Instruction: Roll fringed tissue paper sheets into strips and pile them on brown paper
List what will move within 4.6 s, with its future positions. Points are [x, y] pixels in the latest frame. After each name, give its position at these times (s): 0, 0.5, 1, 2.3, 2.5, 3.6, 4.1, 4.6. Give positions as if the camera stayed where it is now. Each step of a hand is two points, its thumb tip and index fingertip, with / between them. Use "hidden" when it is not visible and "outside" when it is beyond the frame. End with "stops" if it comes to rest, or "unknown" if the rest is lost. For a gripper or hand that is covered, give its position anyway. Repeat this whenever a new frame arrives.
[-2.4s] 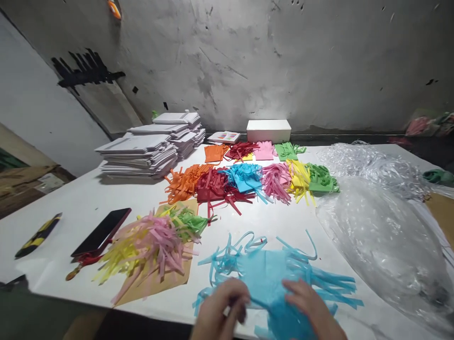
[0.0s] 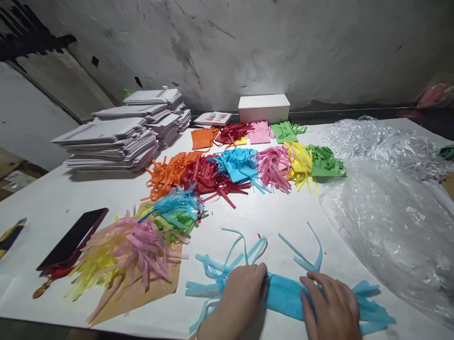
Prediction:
blue fringed tissue paper sheet: [285, 296] [280, 292] [280, 297] [268, 306] [273, 308] [273, 312] [276, 320] [280, 316]
left hand: [262, 280]/[263, 282] [269, 275]/[275, 274] [269, 305]/[274, 307] [259, 299]/[263, 311] [259, 301]/[260, 312] [261, 310]/[267, 317] [260, 307]/[265, 322] [260, 306]/[264, 313]
right hand: [303, 294]/[296, 284] [287, 310]/[280, 303] [287, 312]/[278, 304] [283, 312]/[272, 312] [299, 321]/[286, 316] [282, 320]/[277, 317] [295, 321]/[290, 326] [302, 310]/[302, 321]

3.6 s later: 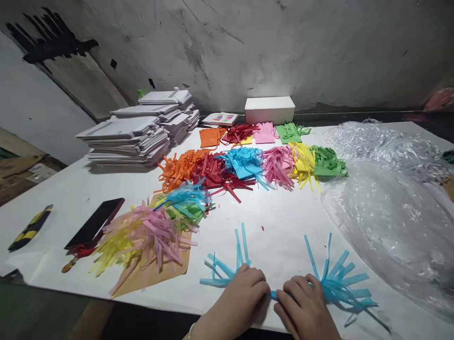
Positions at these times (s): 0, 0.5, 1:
right hand: [282, 300]/[278, 299] [294, 304]/[289, 308] [301, 294]/[300, 305]

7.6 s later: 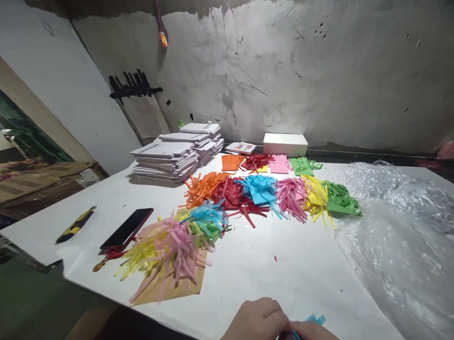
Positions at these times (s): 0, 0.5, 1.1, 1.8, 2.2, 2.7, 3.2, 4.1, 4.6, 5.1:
blue fringed tissue paper sheet: [298, 331] [225, 282] [165, 242] stops
red fringed tissue paper sheets: [228, 190] [228, 190] [228, 190] [228, 190] [229, 193] [228, 195] [225, 192] [231, 202] [255, 234] [293, 286]

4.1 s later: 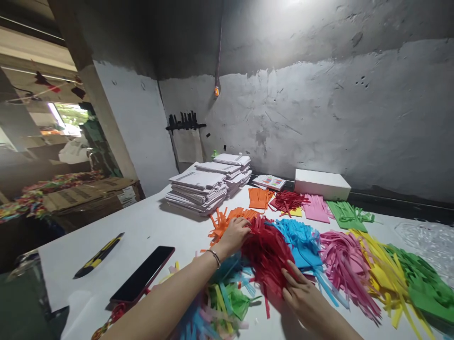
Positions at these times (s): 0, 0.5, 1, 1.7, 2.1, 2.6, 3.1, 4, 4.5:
red fringed tissue paper sheets: [270, 259] [310, 332] outside outside outside outside outside outside outside
left hand: [251, 234]/[252, 236] [249, 259]/[253, 259] outside outside outside outside outside outside outside

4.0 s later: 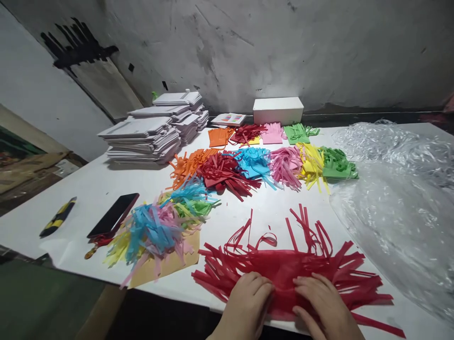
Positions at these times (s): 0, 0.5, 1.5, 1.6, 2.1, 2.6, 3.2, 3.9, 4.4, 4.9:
red fringed tissue paper sheets: [284, 280] [279, 273] [279, 283] [277, 283] [275, 276] [275, 280] [279, 278] [272, 280] [281, 279] [285, 276]
left hand: [267, 293]/[277, 293] [262, 260]/[262, 266] [269, 287]/[272, 285] [262, 280]/[265, 284] [257, 267]/[259, 274] [271, 280]/[273, 286] [258, 271]/[261, 274] [268, 277]/[269, 285] [262, 276]/[268, 281] [277, 278]/[272, 282]
right hand: [303, 301]/[294, 291] [294, 261]/[291, 254] [300, 289]/[287, 284] [300, 282]/[292, 284] [294, 274]/[286, 270] [287, 284]/[277, 285] [302, 269]/[298, 273] [284, 281]/[277, 289] [300, 272]/[294, 278] [297, 269]/[292, 277]

